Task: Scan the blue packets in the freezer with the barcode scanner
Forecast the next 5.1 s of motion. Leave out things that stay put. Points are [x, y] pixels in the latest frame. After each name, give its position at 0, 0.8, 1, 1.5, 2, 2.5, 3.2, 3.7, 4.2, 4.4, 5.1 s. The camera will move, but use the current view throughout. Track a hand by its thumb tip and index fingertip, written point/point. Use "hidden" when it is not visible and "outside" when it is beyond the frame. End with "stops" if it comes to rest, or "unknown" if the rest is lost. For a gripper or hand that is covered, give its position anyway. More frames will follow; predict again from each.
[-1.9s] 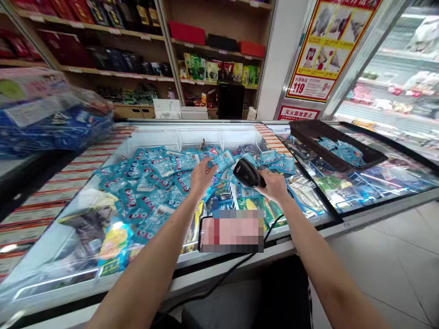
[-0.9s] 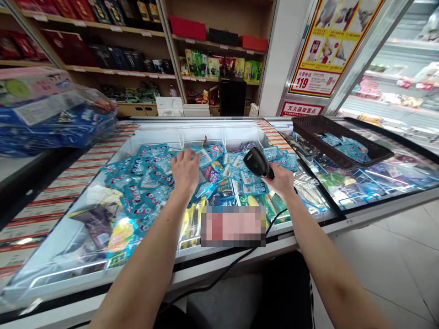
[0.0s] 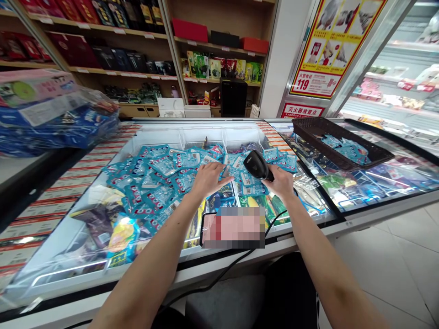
black barcode scanner: [257, 166] [257, 167] [257, 167] [251, 171] [247, 175] [249, 172] [255, 168] [255, 168] [252, 172] [252, 173] [254, 170]
small blue packet: [229, 172] [220, 162] [217, 160] [218, 160] [218, 160] [209, 153] [199, 154] stops
left hand: [232, 178]/[228, 168] [220, 168]/[215, 154] [214, 162]/[210, 153] [210, 159]/[211, 151] [211, 159]/[213, 150] [200, 155]/[200, 147] [214, 171]/[217, 168] [207, 168]/[210, 166] [212, 165]/[210, 167] [211, 165]/[209, 169] [220, 169]/[222, 163]
right hand: [263, 176]/[266, 167] [263, 177]/[265, 168] [262, 176]/[265, 169] [259, 179]/[260, 171] [255, 182]/[256, 174] [256, 180]/[257, 172] [260, 176]/[264, 168] stops

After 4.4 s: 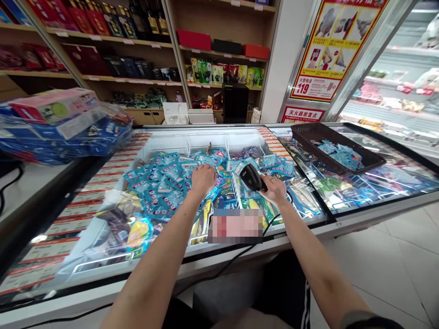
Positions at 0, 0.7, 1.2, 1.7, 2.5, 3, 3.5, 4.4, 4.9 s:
small blue packet: hidden [234, 166] [237, 165] [226, 166] [217, 164] [217, 164] [215, 163] [205, 162] [205, 162]
left hand: [216, 172]/[214, 175] [225, 175]/[226, 170] [239, 175]/[243, 170] [240, 177]/[242, 168] [213, 164]/[211, 161] [213, 165]/[211, 162] [210, 164]/[208, 160] [228, 168]/[231, 161] [227, 171]/[235, 162]

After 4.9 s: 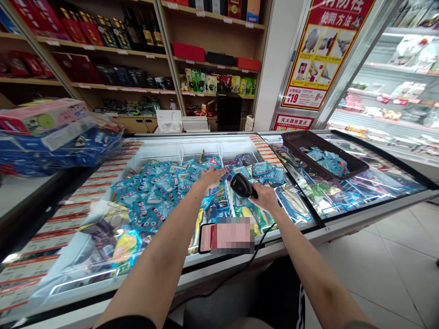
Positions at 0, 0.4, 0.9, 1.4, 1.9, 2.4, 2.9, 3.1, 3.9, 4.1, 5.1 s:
small blue packet: [221, 174] [218, 170] [212, 167] [211, 170] [213, 172] [212, 171] [203, 174] [204, 180] stops
left hand: [219, 179]/[227, 170] [218, 171]/[221, 165] [209, 169]/[205, 169] [207, 171]/[204, 171] [209, 173]/[205, 173] [209, 172]/[206, 173] [200, 169]/[196, 161] [202, 175]/[200, 165] [216, 189]/[216, 187] [217, 190]/[216, 188] [216, 185]/[212, 185]

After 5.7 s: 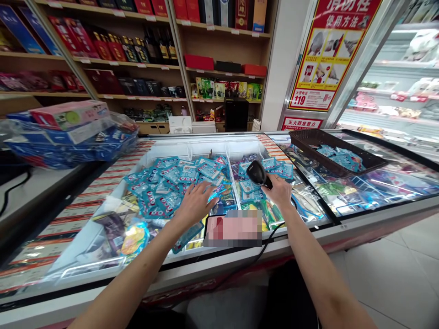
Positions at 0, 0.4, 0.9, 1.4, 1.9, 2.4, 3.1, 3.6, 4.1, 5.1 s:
black barcode scanner: [259, 175] [256, 177] [261, 171] [261, 175] [259, 177] [258, 178] [257, 176] [251, 184] [251, 183] [257, 179]
small blue packet: hidden hidden [247, 173] [244, 180] [241, 181] [233, 174] [219, 167] [223, 168] [224, 170] [213, 168]
left hand: [217, 200]/[218, 189] [211, 192]/[215, 181] [223, 182]/[223, 178] [248, 186]/[245, 179] [234, 187]/[239, 174] [233, 179]/[230, 167] [218, 169]/[212, 165] [220, 171]/[219, 169] [222, 171]/[220, 171] [218, 175]/[219, 163]
right hand: [264, 183]/[266, 175] [263, 186]/[264, 178] [267, 180]/[269, 173] [268, 184]/[268, 177] [267, 185]/[267, 178] [266, 185]/[266, 177] [264, 183]/[263, 175] [262, 190]/[258, 182] [261, 189]/[259, 182] [265, 186]/[265, 180]

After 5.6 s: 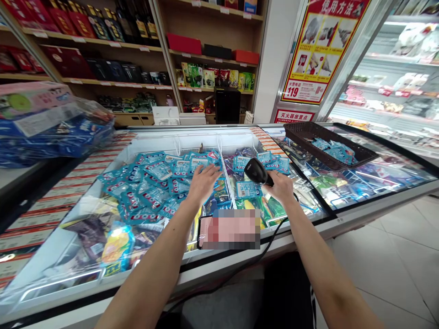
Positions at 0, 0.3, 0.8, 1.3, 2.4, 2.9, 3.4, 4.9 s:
black barcode scanner: [257, 173] [258, 172] [257, 173] [254, 176] [246, 184] [249, 181] [254, 175] [254, 173]
small blue packet: [248, 188] [248, 188] [236, 179] [232, 181] [222, 172] [217, 171] [213, 164] hidden
left hand: [216, 179]/[226, 172] [226, 189]/[241, 187] [230, 186]/[235, 181] [227, 185]/[232, 175] [218, 171]/[212, 164] [214, 171]/[209, 162] [228, 177]/[230, 170] [225, 168]/[223, 156]
right hand: [265, 182]/[266, 174] [264, 181]/[266, 174] [263, 181]/[265, 174] [261, 184]/[263, 175] [255, 191]/[253, 182] [258, 187]/[257, 179] [262, 183]/[262, 176] [261, 181]/[262, 174]

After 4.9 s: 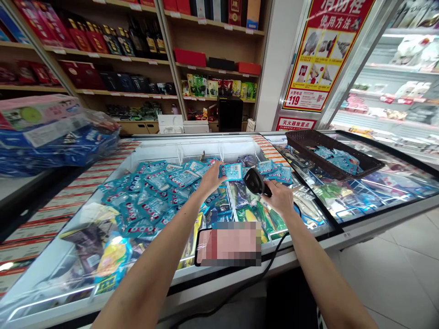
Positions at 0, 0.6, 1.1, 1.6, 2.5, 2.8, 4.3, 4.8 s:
black barcode scanner: [257, 183] [254, 185] [253, 185] [254, 186] [252, 187] [252, 185] [266, 177] [262, 179]
small blue packet: [232, 171] [227, 171] [227, 172] [223, 170] [225, 171] [222, 169] [203, 169] [203, 169]
left hand: [227, 178]/[225, 166] [221, 175]/[219, 166] [220, 176]/[220, 166] [216, 172]/[217, 160] [216, 174]/[217, 165] [215, 173]/[216, 163] [233, 178]/[231, 177] [234, 181]/[232, 173]
right hand: [263, 191]/[265, 184] [262, 193]/[262, 186] [262, 193]/[262, 187] [262, 193]/[262, 187] [261, 196]/[260, 188] [262, 194]/[261, 187] [270, 186]/[274, 179] [267, 188]/[271, 181]

